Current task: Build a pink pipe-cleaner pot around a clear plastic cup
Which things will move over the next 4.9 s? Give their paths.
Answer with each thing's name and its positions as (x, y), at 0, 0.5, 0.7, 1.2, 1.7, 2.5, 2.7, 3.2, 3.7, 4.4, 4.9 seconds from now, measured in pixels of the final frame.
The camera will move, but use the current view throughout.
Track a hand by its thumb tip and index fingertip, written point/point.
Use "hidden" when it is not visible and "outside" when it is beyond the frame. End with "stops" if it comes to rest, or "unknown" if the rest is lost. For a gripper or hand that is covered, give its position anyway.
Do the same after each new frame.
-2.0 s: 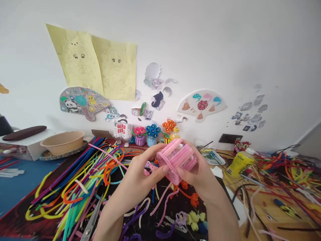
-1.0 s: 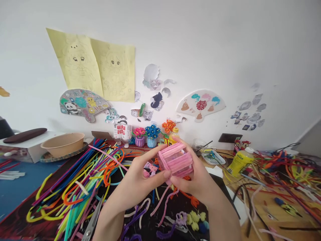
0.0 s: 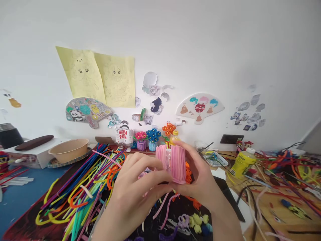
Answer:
clear cup covered in pink pipe cleaners: (171, 164) (173, 171) (172, 173) (175, 171) (176, 171) (176, 168) (174, 166) (169, 154) (167, 147) (165, 157) (167, 161)
left hand: (166, 180)/(171, 180) (164, 182)/(174, 190) (162, 184)/(177, 194) (165, 185)/(177, 188) (166, 190)/(179, 192) (167, 182)/(171, 182) (164, 181)/(165, 180) (155, 163)/(156, 164) (155, 157)/(153, 157) (164, 168)/(158, 144) (160, 172)/(158, 147)
right hand: (167, 183)/(173, 143) (172, 197)/(170, 150) (174, 203)/(170, 153) (178, 197)/(175, 149) (180, 199)/(176, 151) (173, 197)/(179, 149) (172, 186)/(177, 146) (170, 167)/(181, 137) (175, 163)/(184, 137) (170, 167)/(173, 142) (171, 177)/(172, 144)

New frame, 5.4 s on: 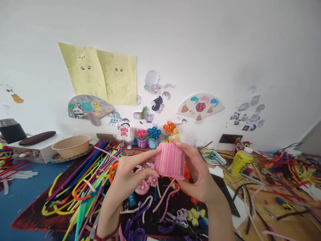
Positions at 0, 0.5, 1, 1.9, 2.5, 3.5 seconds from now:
clear cup covered in pink pipe cleaners: (170, 161) (175, 161) (170, 164) (157, 156) (160, 152) (163, 157)
left hand: (163, 172)/(164, 152) (170, 175)/(171, 155) (169, 181)/(162, 139) (153, 167)/(153, 139) (157, 168)/(150, 137) (160, 164)/(156, 137)
right hand: (178, 178)/(177, 146) (179, 175)/(176, 146) (177, 176)/(175, 145) (167, 165)/(164, 173) (162, 167)/(172, 136) (165, 167)/(168, 140)

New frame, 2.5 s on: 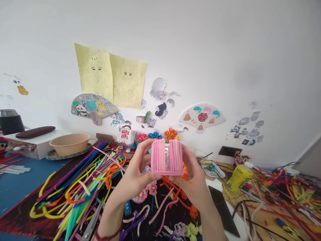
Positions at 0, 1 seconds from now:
clear cup covered in pink pipe cleaners: (167, 157) (170, 163)

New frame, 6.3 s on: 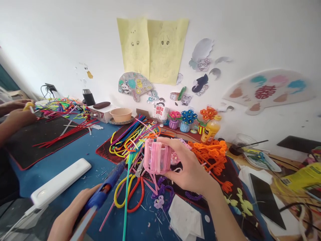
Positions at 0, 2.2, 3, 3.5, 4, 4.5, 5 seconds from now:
clear cup covered in pink pipe cleaners: (157, 157) (220, 131) (218, 131) (214, 133) (217, 131) stops
right hand: (163, 167)/(157, 140) (217, 146)/(264, 111) (215, 147)/(256, 110) (208, 148)/(231, 108) (220, 142)/(237, 106) (218, 143)/(231, 107) (216, 145)/(234, 107)

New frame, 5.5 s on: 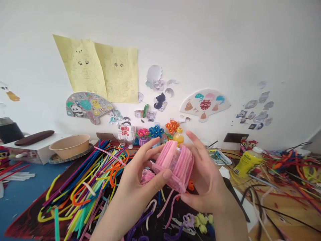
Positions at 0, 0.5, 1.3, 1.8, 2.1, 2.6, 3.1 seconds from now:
clear cup covered in pink pipe cleaners: (174, 165) (178, 158) (177, 155) (179, 175) (181, 178) (179, 178) (177, 176)
left hand: (170, 165)/(160, 140) (170, 170)/(159, 142) (171, 157)/(165, 140) (178, 186)/(174, 150) (181, 191)/(179, 155) (176, 190)/(177, 162) (170, 175)/(170, 153)
right hand: (179, 193)/(187, 132) (180, 176)/(196, 137) (173, 173)/(189, 137) (183, 192)/(176, 147) (177, 191)/(172, 151) (172, 192)/(166, 156) (174, 187)/(171, 153)

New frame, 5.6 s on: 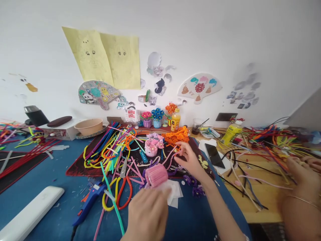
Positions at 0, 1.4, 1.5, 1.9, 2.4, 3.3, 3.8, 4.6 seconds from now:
clear cup covered in pink pipe cleaners: (156, 175) (168, 167) (167, 167) (172, 164) (161, 170) (158, 163) stops
short pink pipe cleaner: hidden (131, 155) (137, 154) (139, 155) (140, 154) (145, 176) (165, 170) (163, 169)
left hand: (168, 200)/(167, 185) (137, 157)/(140, 163) (141, 157)/(146, 160) (148, 157)/(145, 160) (141, 153)/(146, 159) (147, 175)/(152, 177) (164, 175)/(165, 191) (163, 175)/(161, 192)
right hand: (175, 157)/(175, 145) (175, 175)/(167, 156) (174, 175)/(166, 156) (179, 169)/(168, 157) (165, 180)/(165, 157) (170, 166)/(167, 166) (168, 162)/(162, 168) (164, 164)/(160, 171)

